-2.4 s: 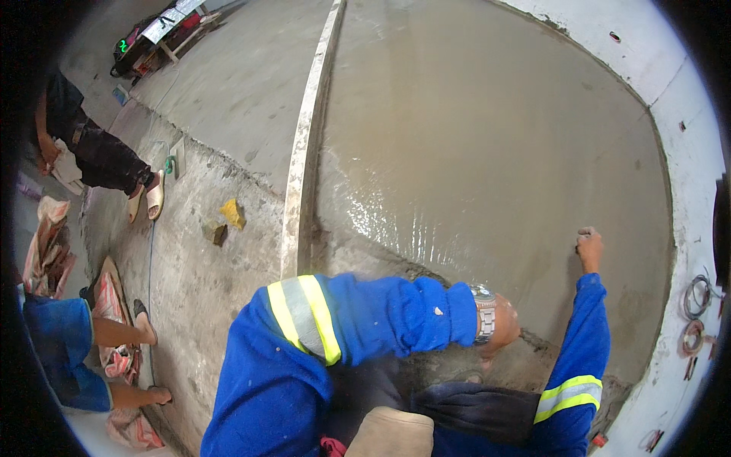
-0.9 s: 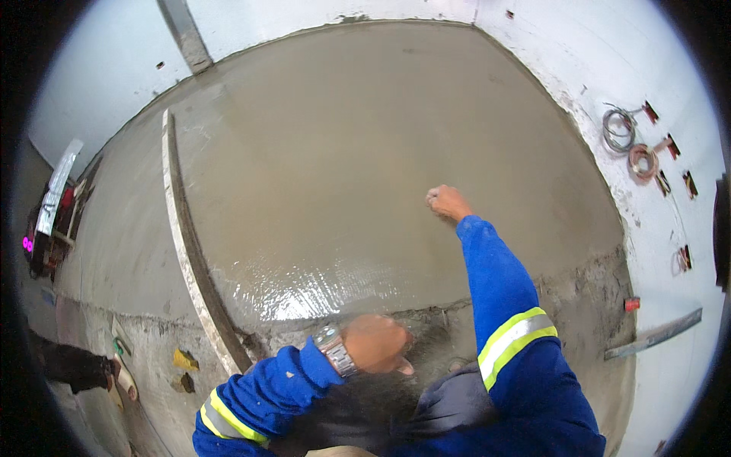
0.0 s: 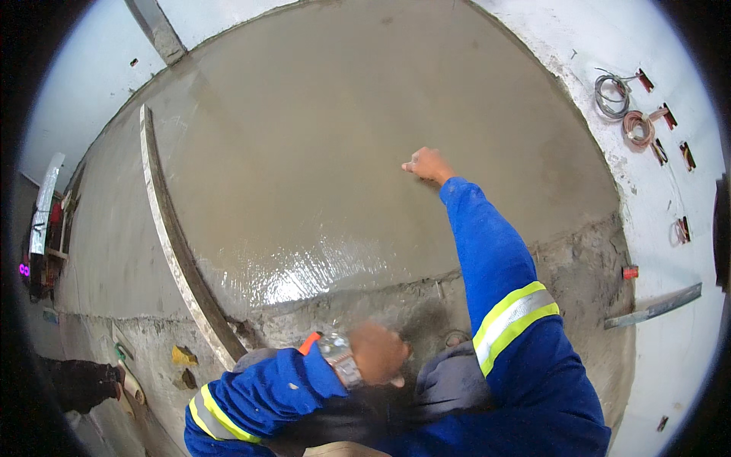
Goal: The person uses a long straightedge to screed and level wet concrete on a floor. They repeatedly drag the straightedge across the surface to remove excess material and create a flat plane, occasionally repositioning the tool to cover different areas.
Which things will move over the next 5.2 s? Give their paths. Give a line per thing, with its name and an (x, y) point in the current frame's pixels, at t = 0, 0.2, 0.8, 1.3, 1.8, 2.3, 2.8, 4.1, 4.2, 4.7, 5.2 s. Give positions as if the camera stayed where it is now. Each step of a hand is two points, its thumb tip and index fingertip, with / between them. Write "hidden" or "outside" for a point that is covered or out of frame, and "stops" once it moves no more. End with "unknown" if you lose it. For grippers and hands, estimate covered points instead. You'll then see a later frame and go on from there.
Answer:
left hand: (399, 387)/(379, 357) (410, 386)/(395, 367) (410, 383)/(396, 353) (409, 382)/(403, 347) (415, 379)/(406, 345) (415, 378)/(398, 349) (411, 378)/(398, 349) (405, 378)/(408, 339) (406, 379)/(409, 340) (407, 376)/(409, 341) (387, 383)/(386, 345)
right hand: (403, 167)/(416, 167) (408, 168)/(419, 167) (410, 166)/(417, 166) (415, 162)/(419, 165) (419, 162)/(425, 161) (418, 163)/(421, 161) (419, 164)/(419, 166) (415, 155)/(415, 150) (416, 155)/(417, 150) (417, 158)/(420, 151) (411, 167)/(409, 166)

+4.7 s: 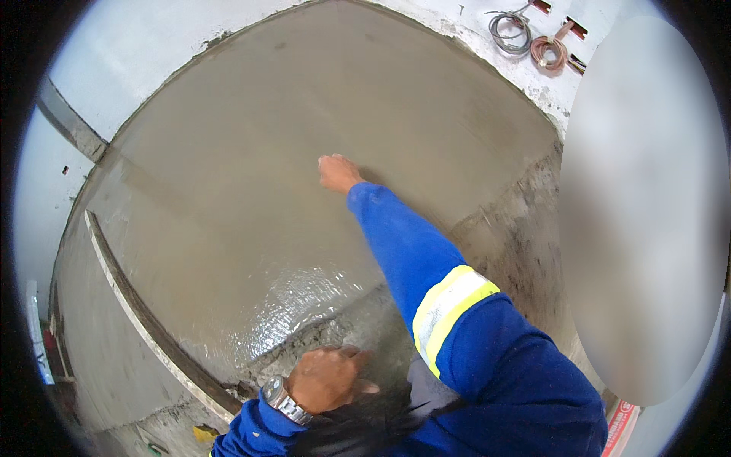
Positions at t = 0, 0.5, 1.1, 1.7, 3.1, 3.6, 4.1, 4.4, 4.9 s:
long metal straightedge: (136, 314) (136, 314) (136, 314) (136, 314) (180, 199) (210, 184) (217, 189) (216, 200) (211, 220)
left hand: (376, 389)/(367, 356) (355, 402)/(344, 368) (245, 413)/(217, 421) (241, 429)/(223, 434) (241, 385)/(222, 391) (228, 342)/(209, 346) (223, 329)/(205, 333) (219, 323)/(200, 326) (218, 326)/(201, 333)
right hand: (324, 178)/(324, 170) (317, 191)/(315, 190) (307, 328)/(304, 312) (163, 348)/(149, 348) (210, 234)/(190, 235) (232, 201)/(215, 201) (235, 194)/(220, 194) (238, 195)/(221, 193) (235, 202)/(221, 204)

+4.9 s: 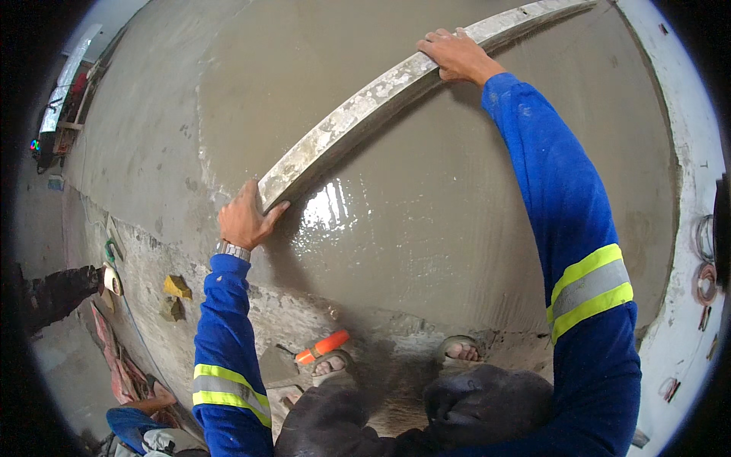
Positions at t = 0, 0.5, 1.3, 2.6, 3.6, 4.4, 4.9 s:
long metal straightedge: (413, 71) (427, 49) (432, 44) (438, 36) (446, 36) (470, 43) (486, 54)
left hand: (288, 204)/(255, 190) (282, 209)/(250, 195) (277, 207)/(247, 194) (277, 203)/(247, 189) (276, 201)/(246, 190) (274, 200)/(244, 186) (271, 201)/(239, 190)
right hand: (447, 64)/(425, 47) (441, 68)/(428, 48) (442, 65)/(432, 46) (447, 60)/(437, 42) (450, 65)/(444, 46) (467, 79)/(463, 55) (484, 94)/(479, 67)

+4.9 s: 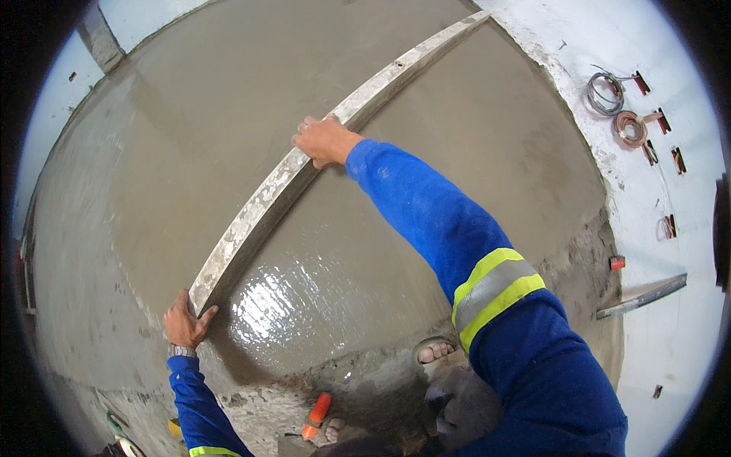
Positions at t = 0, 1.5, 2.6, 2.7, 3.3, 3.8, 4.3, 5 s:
long metal straightedge: (323, 134) (345, 148) (346, 184) (345, 189) (345, 203) (342, 214) (340, 225) (351, 247)
left hand: (213, 308)/(187, 306) (192, 326)/(167, 315) (189, 341)/(169, 323) (188, 343)/(167, 325) (183, 349)/(160, 330) (176, 352)/(152, 330) (171, 352)/(147, 335) (165, 356)/(143, 337)
right hand: (317, 162)/(305, 146) (321, 189)/(308, 168) (313, 236)/(297, 211) (313, 240)/(296, 214) (306, 260)/(293, 233) (302, 278)/(285, 251) (290, 287)/(281, 265) (283, 312)/(274, 292)

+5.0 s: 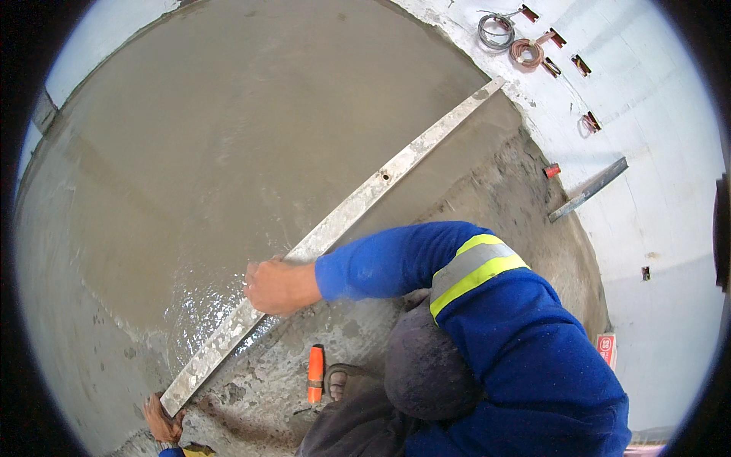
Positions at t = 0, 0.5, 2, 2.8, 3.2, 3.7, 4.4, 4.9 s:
long metal straightedge: (323, 236) (340, 250) (351, 275) (243, 198) (196, 206) (147, 285) (150, 343) (105, 293)
left hand: (183, 411)/(156, 397) (175, 412)/(154, 395) (169, 429)/(150, 413) outside outside outside outside (209, 387)/(193, 405)
right hand: (278, 307)/(265, 289) (288, 330)/(268, 306) (394, 249)/(382, 237) (284, 149)/(254, 140) (202, 156)/(184, 156) (129, 245)/(124, 247) (136, 313)/(123, 312) (264, 427)/(240, 393)

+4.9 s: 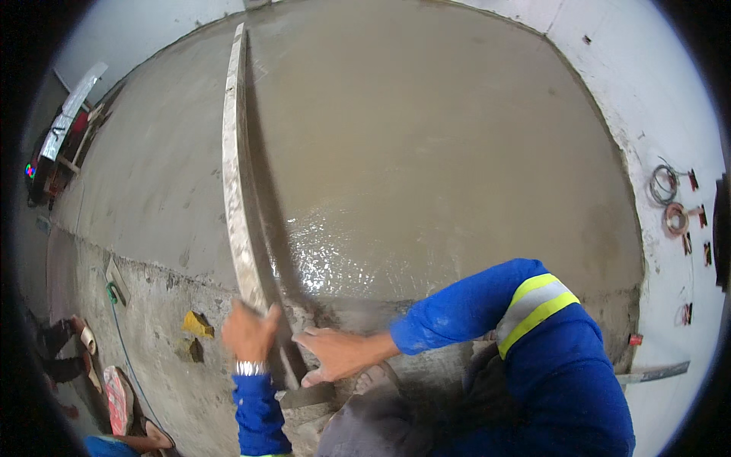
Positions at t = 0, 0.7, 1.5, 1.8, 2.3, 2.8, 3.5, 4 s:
long metal straightedge: (233, 160) (361, 151) (534, 210) (580, 213) (616, 210) (618, 208) (611, 195) (609, 195)
left hand: (277, 310)/(245, 310) (319, 181)/(339, 123) (502, 201)/(522, 193) (563, 197)/(577, 197) (603, 239)/(614, 246) (610, 221)/(617, 227) (607, 208)/(612, 212) (606, 205)/(610, 208)
right hand: (305, 379)/(303, 335) (495, 347)/(502, 302) (558, 368)/(572, 350) (561, 370)/(575, 354) (581, 351)/(591, 341) (593, 313)/(605, 311) (599, 292)/(609, 291) (601, 287)/(611, 285)

